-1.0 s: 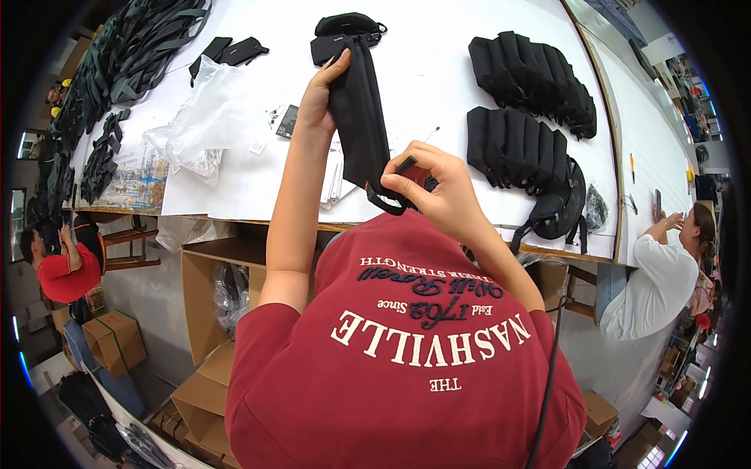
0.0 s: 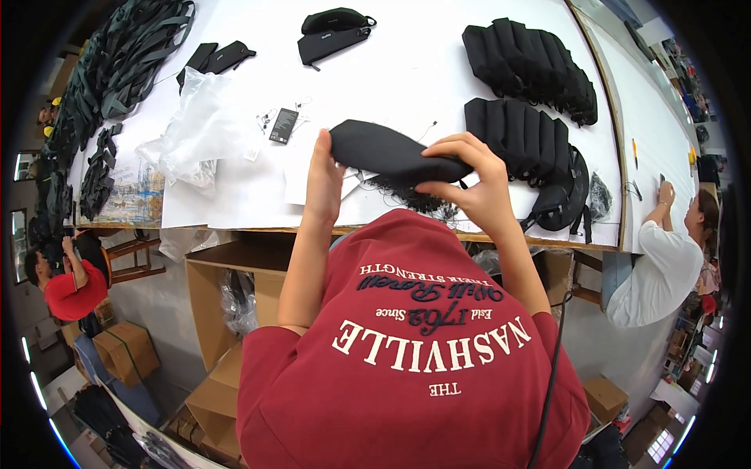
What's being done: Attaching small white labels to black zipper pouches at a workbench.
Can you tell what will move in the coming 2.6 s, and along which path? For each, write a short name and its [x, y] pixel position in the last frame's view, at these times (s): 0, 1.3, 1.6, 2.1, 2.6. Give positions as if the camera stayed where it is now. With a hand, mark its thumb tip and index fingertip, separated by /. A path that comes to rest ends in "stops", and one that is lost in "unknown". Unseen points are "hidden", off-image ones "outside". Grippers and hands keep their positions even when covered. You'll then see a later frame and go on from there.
black zipper pouch: [397, 154] [424, 201] [420, 219] [420, 246] [427, 251]
left hand: [327, 135]/[339, 126] [386, 209]/[387, 187] [375, 216]/[385, 200] [385, 227]/[385, 221] [386, 237]/[387, 230]
right hand: [424, 187]/[430, 157] [468, 204]/[474, 193] [460, 242]/[464, 227] [468, 237]/[468, 231] [479, 242]/[480, 237]

